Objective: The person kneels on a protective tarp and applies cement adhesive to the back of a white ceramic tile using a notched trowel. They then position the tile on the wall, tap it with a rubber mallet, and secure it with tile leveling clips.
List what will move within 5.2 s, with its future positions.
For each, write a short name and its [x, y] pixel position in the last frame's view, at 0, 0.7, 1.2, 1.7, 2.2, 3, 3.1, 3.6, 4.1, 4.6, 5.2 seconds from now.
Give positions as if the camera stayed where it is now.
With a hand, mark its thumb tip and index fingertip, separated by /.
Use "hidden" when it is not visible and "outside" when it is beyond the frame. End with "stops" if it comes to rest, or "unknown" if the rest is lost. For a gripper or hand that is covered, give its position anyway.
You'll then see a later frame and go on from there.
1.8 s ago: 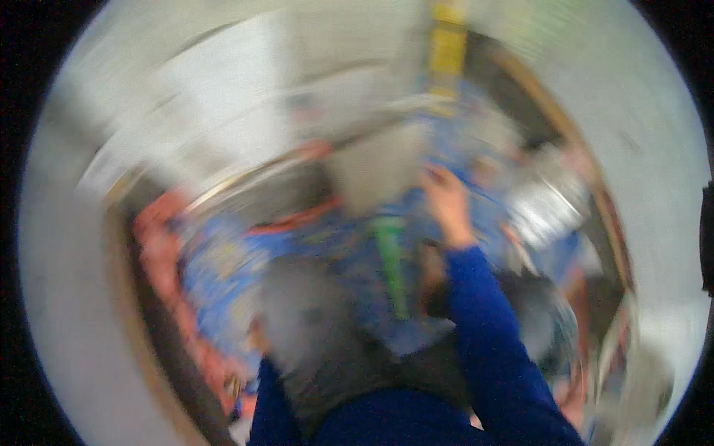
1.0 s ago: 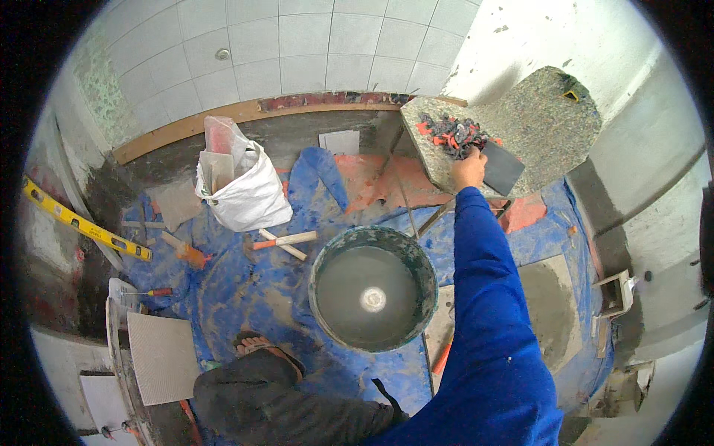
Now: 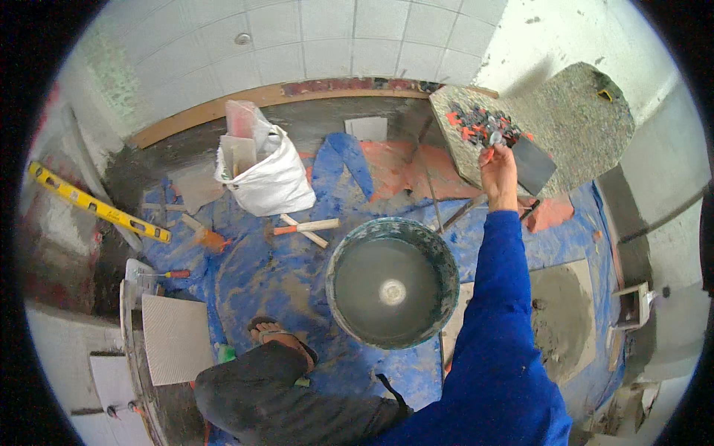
black tile leveling clip with red handle: [490, 152] outside [127, 445] outside outside outside outside stops
dusty grey tile leveling clip with red handle: [496, 139] outside outside outside outside outside outside stops
left hand: outside/[161, 442] outside/[130, 434] outside/[144, 441] outside/[141, 442] outside/[136, 445] outside/[138, 442] outside/[136, 440] stops
right hand: [497, 144]/[493, 138] outside [137, 427]/[125, 427] outside/[142, 441] [132, 440]/[139, 435] outside/[135, 444] outside/[138, 439] outside/[134, 443] stops

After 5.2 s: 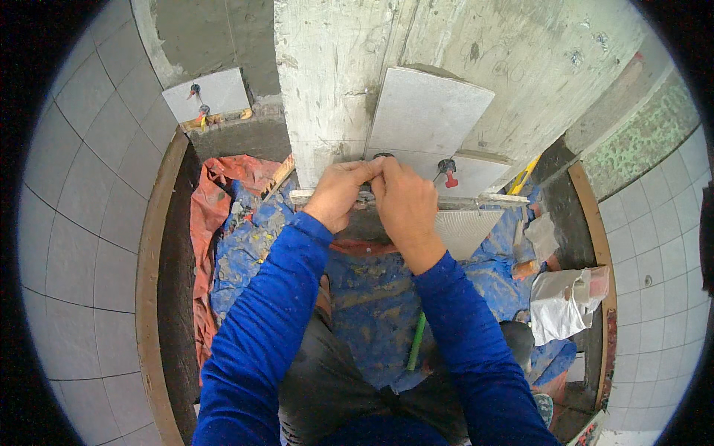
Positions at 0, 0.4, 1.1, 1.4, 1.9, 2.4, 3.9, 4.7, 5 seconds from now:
dusty grey tile leveling clip with red handle: [365, 197] [368, 190] [365, 190] [365, 194] [362, 193] [362, 183] [458, 250] [434, 240] [447, 202]
left hand: [378, 160]/[386, 172] [379, 152]/[388, 164] [371, 155]/[379, 163] [366, 156]/[388, 163] [367, 154]/[390, 156] [367, 147]/[376, 160] [258, 208]/[259, 200] [429, 234]/[431, 228] [442, 200]/[442, 191]
right hand: [377, 174]/[385, 172] [382, 165]/[392, 173] [384, 161]/[376, 178] [387, 159]/[377, 173] [383, 156]/[374, 167] [380, 159]/[370, 175] [469, 233]/[442, 221] [449, 254]/[449, 247] [454, 217]/[441, 221]

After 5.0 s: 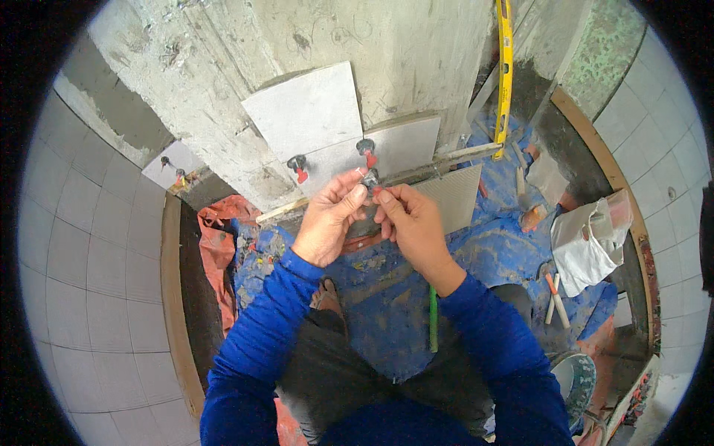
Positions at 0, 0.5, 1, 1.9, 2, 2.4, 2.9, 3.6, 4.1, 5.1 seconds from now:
dusty grey tile leveling clip with red handle: [371, 182] [356, 157] [353, 152] [353, 147] [354, 146] [351, 149] [367, 169] [388, 178] [384, 176] [381, 173]
left hand: [359, 184]/[366, 173] [355, 152]/[369, 160] [356, 151]/[364, 164] [351, 144]/[359, 155] [351, 145]/[357, 153] [351, 149]/[357, 155] [348, 168]/[355, 161] [367, 168]/[375, 165] [366, 167]/[375, 162] [361, 174]/[370, 163]
right hand: [383, 194]/[375, 202] [359, 168]/[361, 184] [362, 166]/[361, 184] [357, 155]/[357, 172] [357, 155]/[356, 171] [355, 161]/[353, 179] [384, 180]/[385, 186] [403, 190]/[408, 190] [399, 193]/[404, 189] [397, 194]/[402, 185]

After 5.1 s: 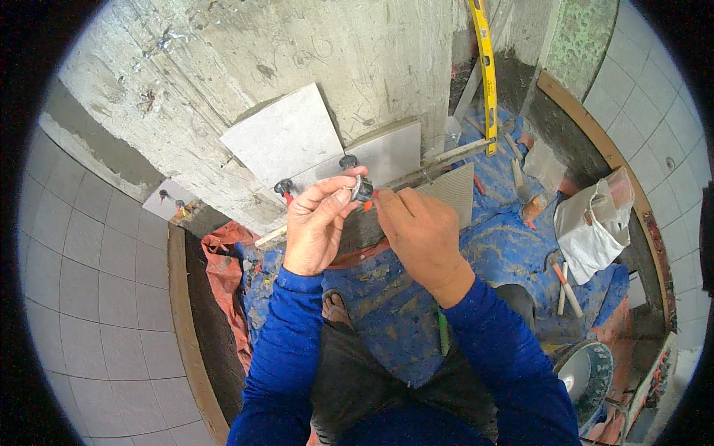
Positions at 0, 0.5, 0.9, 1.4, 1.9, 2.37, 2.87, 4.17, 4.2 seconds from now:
dusty grey tile leveling clip with red handle: [363, 190] [362, 192] [342, 180] [338, 169] stops
left hand: [343, 193]/[351, 181] [343, 194]/[350, 183] [306, 154]/[307, 157] [277, 117]/[296, 129] [279, 116]/[300, 128] [299, 162]/[313, 169] [327, 176]/[342, 170] [331, 166]/[345, 167] [332, 165]/[345, 167]
right hand: [381, 208]/[384, 199] [381, 211]/[383, 200] [345, 191]/[341, 201] [340, 179]/[334, 194] [340, 176]/[334, 191] [339, 176]/[353, 173] [335, 179]/[347, 173] [339, 180]/[349, 184] [340, 180]/[349, 184]

